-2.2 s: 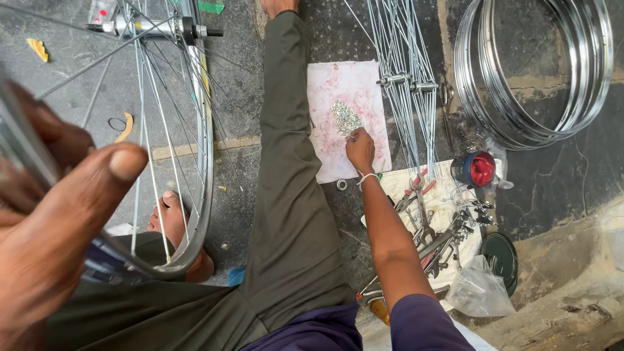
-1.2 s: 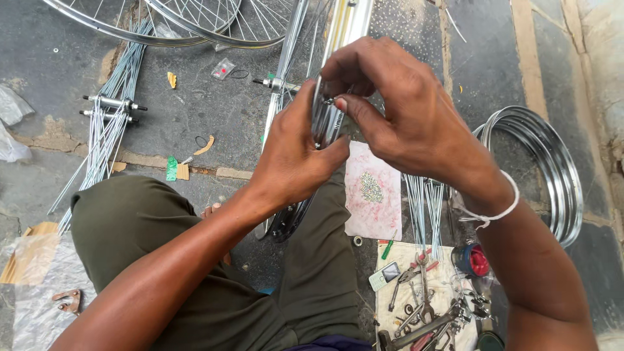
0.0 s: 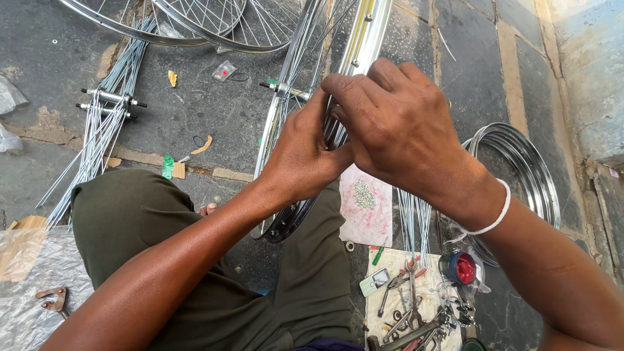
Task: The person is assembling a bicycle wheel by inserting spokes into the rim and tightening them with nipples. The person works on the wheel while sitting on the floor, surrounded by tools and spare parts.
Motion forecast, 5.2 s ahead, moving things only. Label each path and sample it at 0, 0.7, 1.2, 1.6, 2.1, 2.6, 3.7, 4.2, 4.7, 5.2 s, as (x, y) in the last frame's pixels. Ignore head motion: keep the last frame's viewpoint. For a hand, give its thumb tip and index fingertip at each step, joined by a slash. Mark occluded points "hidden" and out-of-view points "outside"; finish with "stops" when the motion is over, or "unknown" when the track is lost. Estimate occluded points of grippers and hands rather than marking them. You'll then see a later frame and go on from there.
partly laced chrome bicycle wheel: (320, 93) (326, 96) (303, 109) (300, 97) (301, 97) (307, 98) (243, 93) (258, 96) (295, 96) (263, 113)
left hand: (360, 143)/(345, 100) (361, 144)/(350, 98) (325, 103)/(319, 77) (266, 89)/(260, 68) (259, 84)/(251, 70) (260, 87)/(253, 67) (288, 146)/(266, 102) (292, 137)/(277, 96) (295, 143)/(279, 109) (295, 163)/(285, 121)
right hand: (340, 111)/(329, 85) (344, 112)/(335, 82) (349, 86)/(353, 73) (281, 110)/(257, 86) (258, 109)/(249, 86) (275, 109)/(255, 89) (263, 135)/(272, 130) (277, 152)/(284, 137) (306, 95)/(309, 93) (324, 121)/(317, 121)

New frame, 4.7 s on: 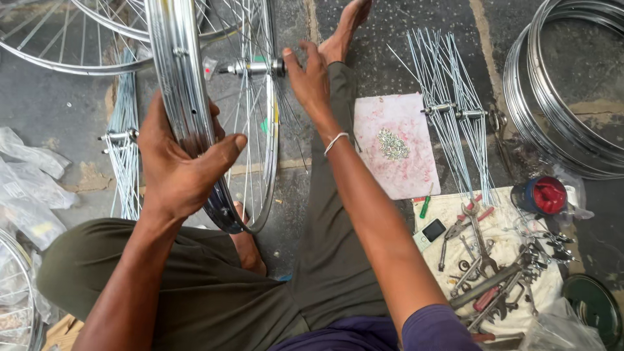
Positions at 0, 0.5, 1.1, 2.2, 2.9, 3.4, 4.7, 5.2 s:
partly laced chrome bicycle wheel: (215, 83) (218, 105) (206, 106) (181, 78) (208, 82) (234, 74) (240, 72) (228, 85)
left hand: (237, 138)/(204, 106) (237, 166)/(206, 121) (238, 173)/(216, 137) (264, 121)/(232, 58) (172, 93)/(164, 55) (148, 94)/(144, 62) (151, 98)/(148, 65) (224, 98)/(197, 56)
right hand: (282, 53)/(289, 47) (312, 76)/(309, 77) (390, 153)/(403, 149) (199, 91)/(152, 73) (218, 94)/(190, 92) (194, 109)/(171, 105) (186, 113)/(167, 102) (328, 15)/(321, 23)

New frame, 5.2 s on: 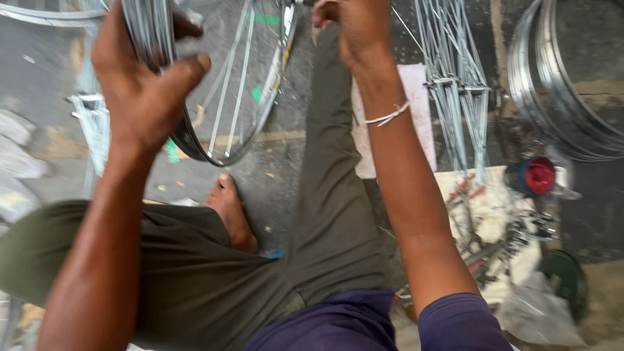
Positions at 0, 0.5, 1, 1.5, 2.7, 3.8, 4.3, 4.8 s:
partly laced chrome bicycle wheel: (210, 49) (195, 67) (198, 26) (205, 18) (188, 18) (229, 27) (222, 26) (216, 29)
left hand: (203, 63)/(175, 13) (215, 74)/(187, 43) (228, 65)/(199, 24) (282, 97)/(264, 44) (251, 73)/(240, 44) (149, 103)/(146, 72) (123, 87)/(125, 57) (105, 87)/(108, 55)
right hand: outside (394, 144)/(403, 140) (382, 112)/(384, 104) (249, 68)/(223, 26) (256, 29)/outside (183, 107)/(162, 92) (161, 97)/(150, 88) (145, 93)/(128, 89)

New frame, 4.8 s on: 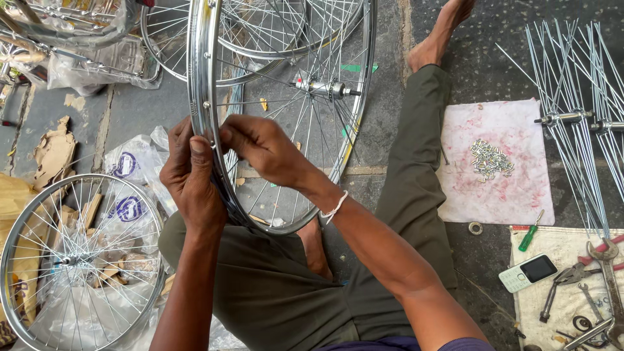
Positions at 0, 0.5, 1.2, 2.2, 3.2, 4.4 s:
partly laced chrome bicycle wheel: (278, 93) (270, 93) (258, 89) (270, 71) (244, 35) (280, 50)
left hand: (196, 144)/(204, 121) (195, 143)/(202, 120) (210, 142)/(235, 155) (267, 122)/(229, 93) (256, 126)/(233, 95) (313, 115)/(299, 74)
right hand: (228, 142)/(220, 139) (226, 146)/(215, 135) (305, 122)/(307, 111) (329, 83)/(335, 94) (468, 103)/(483, 94) (415, 8)/(405, 4)

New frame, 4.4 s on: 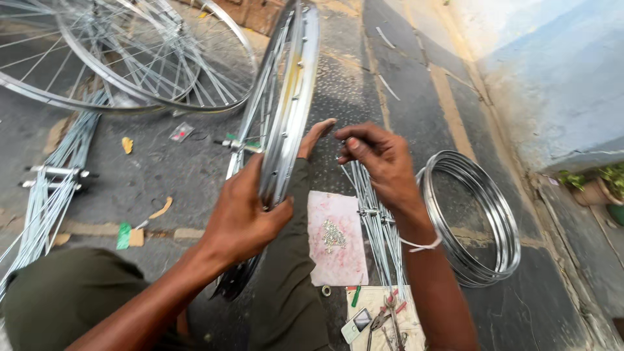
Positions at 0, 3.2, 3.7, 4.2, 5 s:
partly laced chrome bicycle wheel: (268, 146) (192, 228) (217, 203) (221, 189) (206, 177)
right hand: (351, 151)/(341, 145) (122, 263)/(131, 265) (191, 185)/(165, 190) (210, 156)/(186, 153) (234, 193)/(242, 166)

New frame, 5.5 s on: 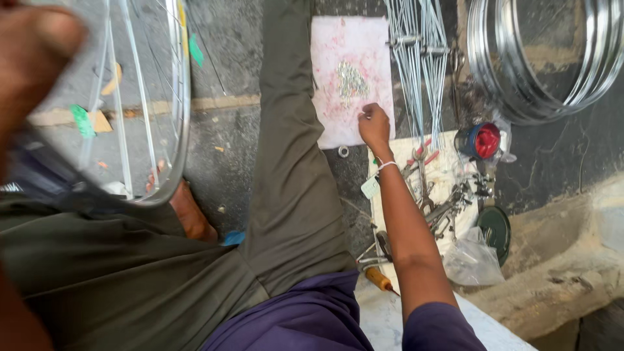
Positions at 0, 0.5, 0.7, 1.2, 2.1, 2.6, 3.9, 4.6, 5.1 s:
partly laced chrome bicycle wheel: (102, 83) (114, 61) (119, 51) outside (18, 30) (84, 15) (125, 30) (107, 28) (116, 24)
small silver spoke nipple: hidden hidden hidden (211, 14) (87, 94) hidden hidden hidden hidden
right hand: (360, 110)/(366, 103) (338, 100)/(341, 98) (338, 88)/(339, 88) (250, 23)/outside (112, 77)/outside (133, 92)/(87, 64) (43, 153)/(11, 144) (33, 165)/(15, 139) (66, 157)/(35, 117)

